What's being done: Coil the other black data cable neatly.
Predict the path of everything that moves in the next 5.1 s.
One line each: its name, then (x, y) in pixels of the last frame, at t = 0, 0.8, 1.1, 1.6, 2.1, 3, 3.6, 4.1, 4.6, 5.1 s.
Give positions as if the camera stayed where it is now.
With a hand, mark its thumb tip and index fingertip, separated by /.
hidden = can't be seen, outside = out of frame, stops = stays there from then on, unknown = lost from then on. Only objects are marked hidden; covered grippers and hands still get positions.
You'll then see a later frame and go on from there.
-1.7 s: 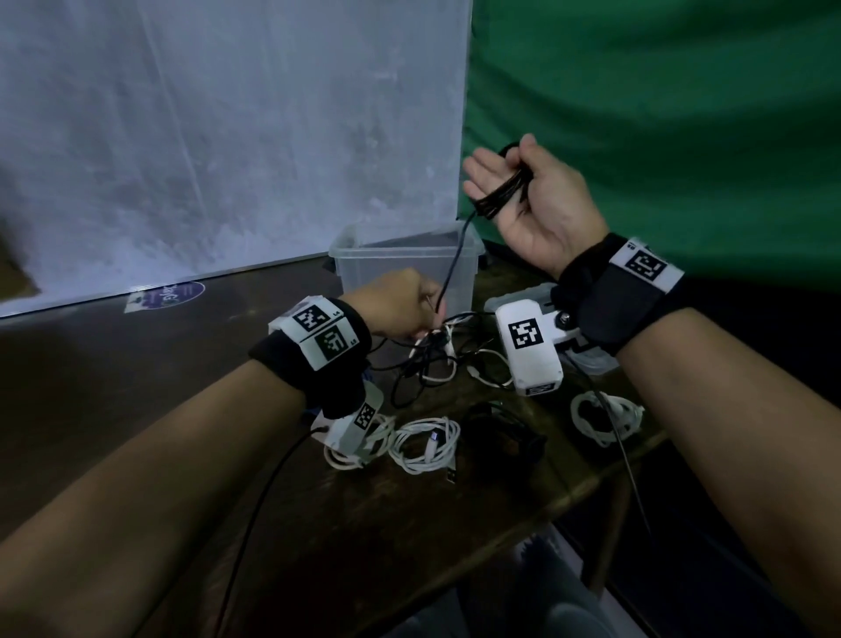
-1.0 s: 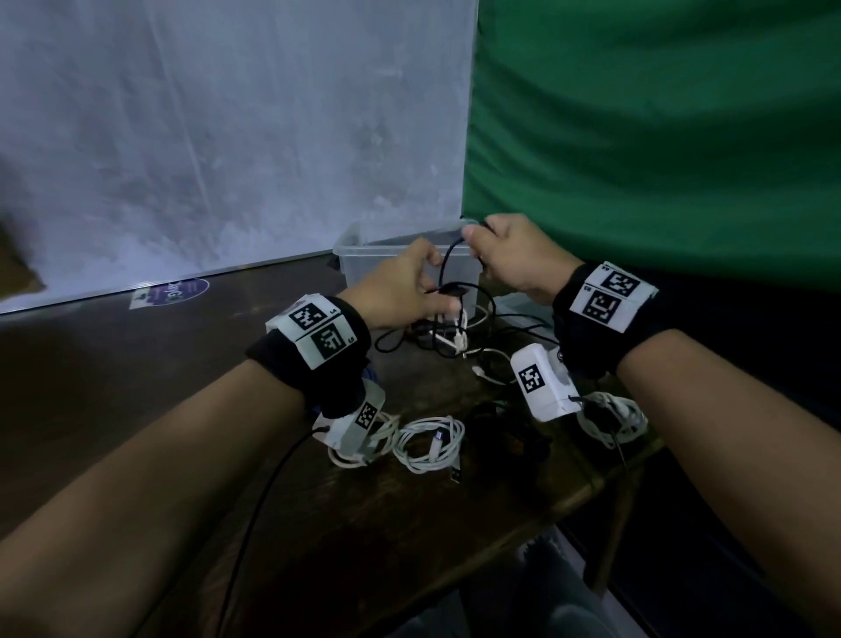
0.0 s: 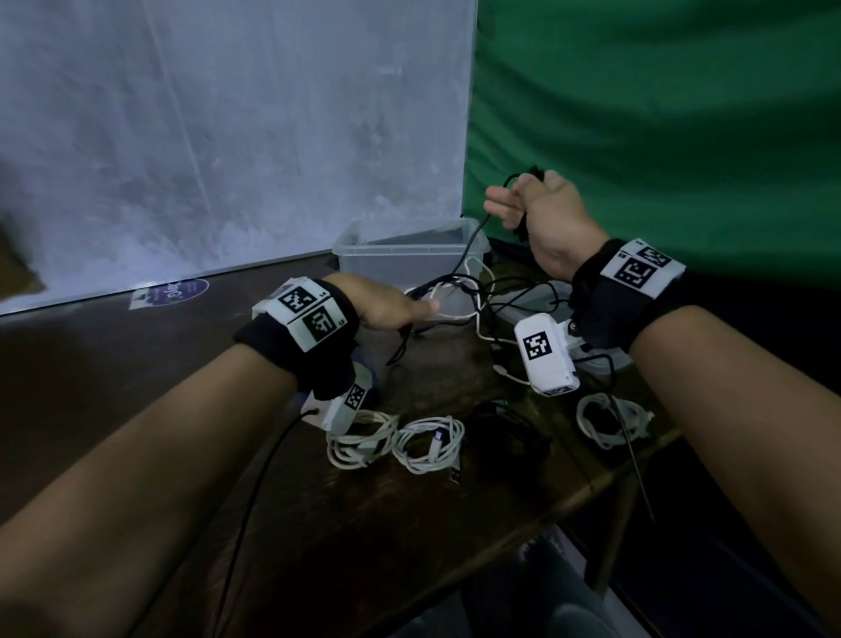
black data cable: (513, 204) (482, 245) (512, 222) (514, 198) (495, 246) (510, 211) (484, 202) (470, 220) (444, 255) (446, 251)
black data cable: (460, 297) (448, 323) (455, 340) (443, 352) stops
loose white cable: (470, 303) (459, 320) (463, 322) (463, 339) stops
left hand: (443, 303)/(416, 310) (397, 258)/(401, 264) (407, 285)/(408, 291) (430, 303)/(425, 282) (459, 267)/(460, 274) (408, 304)/(410, 310) (456, 280)/(437, 299) (412, 228)/(418, 239) (395, 224)/(407, 224) (439, 227)/(460, 251)
right hand: (521, 178)/(521, 181) (476, 220)/(486, 242) (517, 196)/(519, 203) (515, 158)/(517, 177) (496, 211)/(502, 232) (523, 179)/(530, 196) (504, 153)/(513, 171) (493, 172)/(491, 200) (452, 210)/(445, 228) (461, 212)/(459, 234)

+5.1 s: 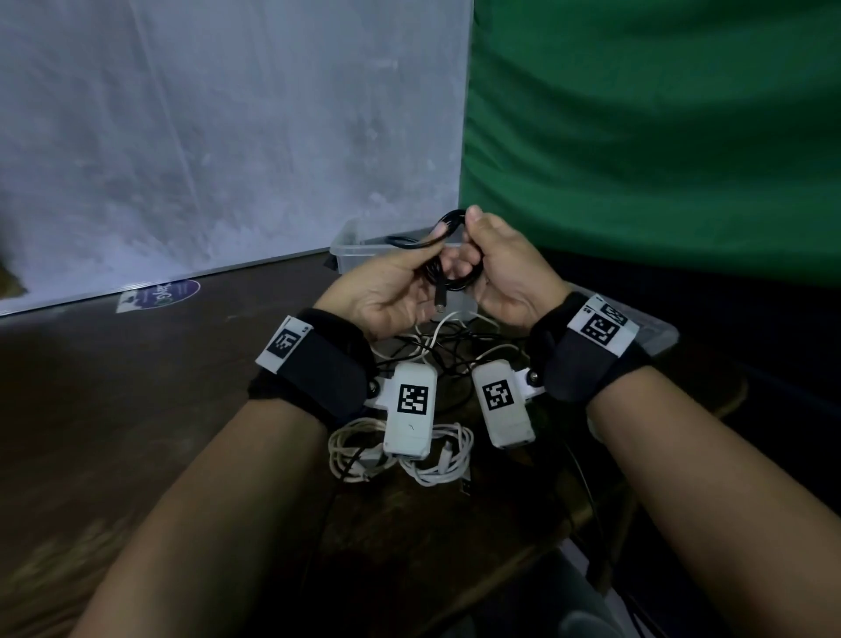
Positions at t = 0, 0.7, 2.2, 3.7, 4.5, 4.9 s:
black data cable: (453, 253) (481, 226) (482, 218) (453, 263) (442, 286) (425, 274)
left hand: (445, 227)/(468, 253) (461, 328)/(462, 302) (409, 238)/(400, 250) (422, 216)/(445, 248) (450, 228)/(440, 250) (412, 228)/(410, 253)
right hand: (468, 211)/(466, 234) (523, 190)/(511, 213) (510, 175)/(500, 198) (463, 216)/(455, 234) (453, 229)/(442, 248) (479, 224)/(463, 228)

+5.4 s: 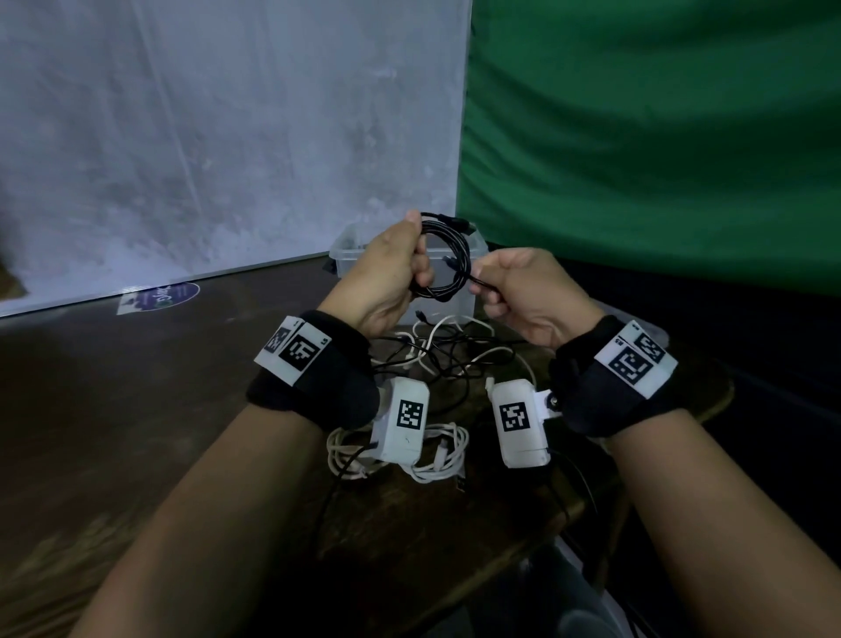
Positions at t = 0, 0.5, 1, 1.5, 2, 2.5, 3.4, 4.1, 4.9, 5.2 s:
black data cable: (443, 259) (453, 269) (459, 278) (453, 285) (462, 274) (457, 273) (471, 269) (458, 292) stops
left hand: (412, 209)/(422, 241) (431, 224)/(450, 252) (459, 245)/(458, 252) (430, 223)/(429, 237) (437, 209)/(437, 274) (441, 232)/(457, 245) (446, 237)/(443, 251) (448, 253)/(449, 257) (441, 288)/(445, 278) (439, 282)/(436, 277)
right hand: (472, 272)/(468, 276) (466, 247)/(455, 258) (460, 254)/(456, 262) (464, 257)/(445, 253) (471, 224)/(474, 243) (469, 236)/(470, 247) (495, 240)/(493, 240) (467, 268)/(467, 256) (466, 272)/(449, 265) (461, 271)/(452, 257)

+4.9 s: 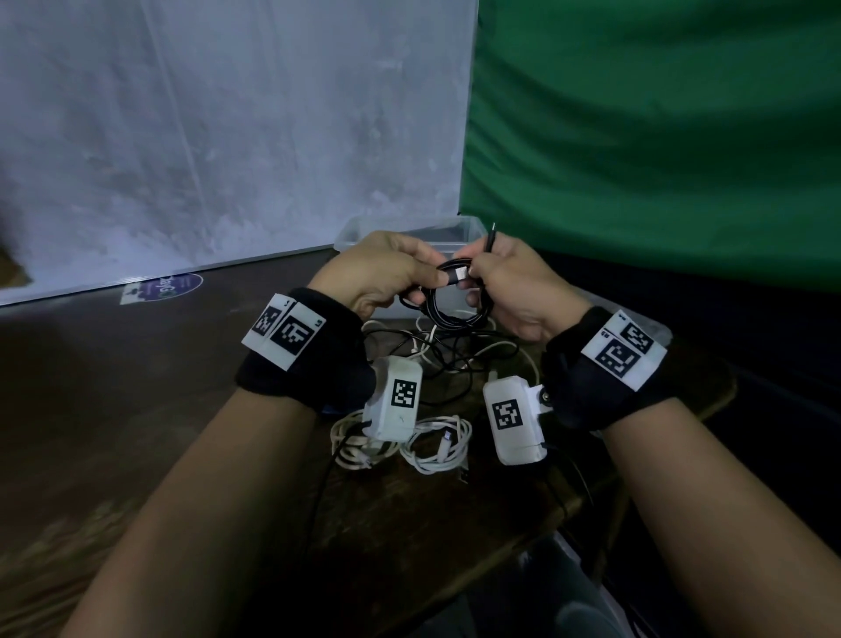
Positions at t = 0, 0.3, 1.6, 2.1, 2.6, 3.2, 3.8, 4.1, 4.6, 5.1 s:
black data cable: (457, 292) (458, 287) (462, 275) (459, 273) (437, 279) (455, 281) (452, 288) (450, 289) (448, 295) (452, 277)
left hand: (446, 280)/(450, 269) (444, 274)/(441, 268) (443, 250)/(454, 240) (440, 230)/(453, 250) (439, 234)/(437, 262) (428, 253)/(437, 250) (436, 257)/(442, 260) (439, 254)/(441, 264) (431, 267)/(436, 275) (431, 248)/(437, 248)
right hand: (471, 265)/(454, 257) (466, 263)/(458, 249) (467, 246)/(484, 244) (463, 244)/(472, 244) (455, 248)/(449, 241) (472, 249)/(473, 247) (466, 278)/(468, 271) (465, 278)/(470, 271) (466, 284)/(465, 282) (456, 251)/(477, 247)

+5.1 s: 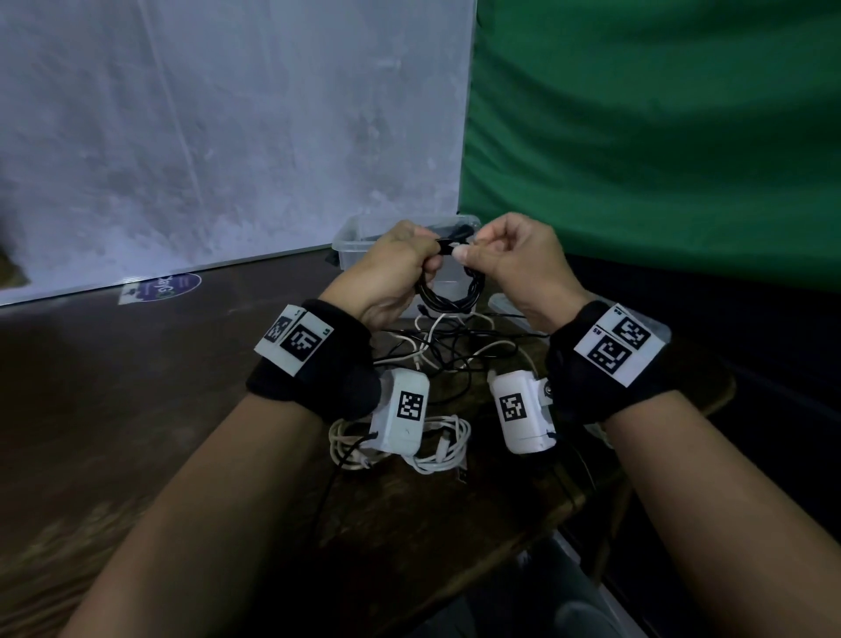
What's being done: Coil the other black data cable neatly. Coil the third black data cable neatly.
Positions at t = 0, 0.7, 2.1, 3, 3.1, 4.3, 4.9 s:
black data cable: (449, 276) (462, 286) (398, 390) stops
black data cable: (449, 351) (449, 351) (407, 256) (388, 226) (388, 217) (451, 190) (407, 228)
loose white cable: (427, 341) (427, 341) (427, 341) (427, 341) (427, 341) (427, 341) (436, 357)
left hand: (429, 247)/(435, 247) (450, 253)/(455, 254) (369, 341)/(371, 330) (359, 169)/(373, 179) (363, 157)/(378, 168) (439, 241)/(439, 244) (400, 223)/(411, 237)
right hand: (454, 250)/(476, 246) (466, 249)/(461, 264) (446, 195)/(429, 206) (414, 315)/(405, 298) (400, 319)/(394, 299) (463, 151)/(468, 163) (425, 318)/(414, 308)

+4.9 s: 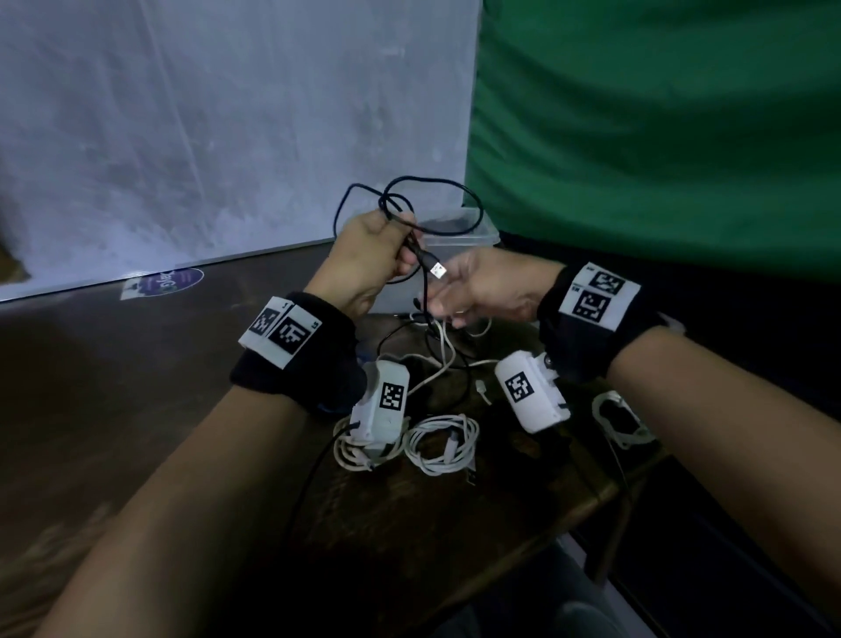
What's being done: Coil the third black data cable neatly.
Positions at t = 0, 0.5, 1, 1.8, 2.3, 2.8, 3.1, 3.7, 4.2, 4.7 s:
black data cable: (414, 221) (310, 174) (442, 194) (394, 207) (418, 209) (434, 281) (432, 227) (472, 252) (430, 239) (496, 196)
loose white cable: (444, 355) (456, 352) (469, 354) stops
left hand: (405, 216)/(418, 231) (312, 162)/(331, 164) (365, 201)/(375, 233) (351, 158)/(367, 171) (381, 234)/(404, 239) (441, 283)/(448, 288) (419, 210)/(421, 211) (434, 307)/(448, 312) (419, 225)/(418, 228) (428, 286)/(433, 293)
right hand: (432, 315)/(420, 304) (434, 317)/(442, 324) (476, 176)/(465, 185) (424, 245)/(431, 262) (477, 189)/(468, 195) (477, 215)/(463, 228) (447, 228)/(428, 258) (510, 159)/(499, 177) (439, 230)/(440, 274) (530, 125)/(514, 147)

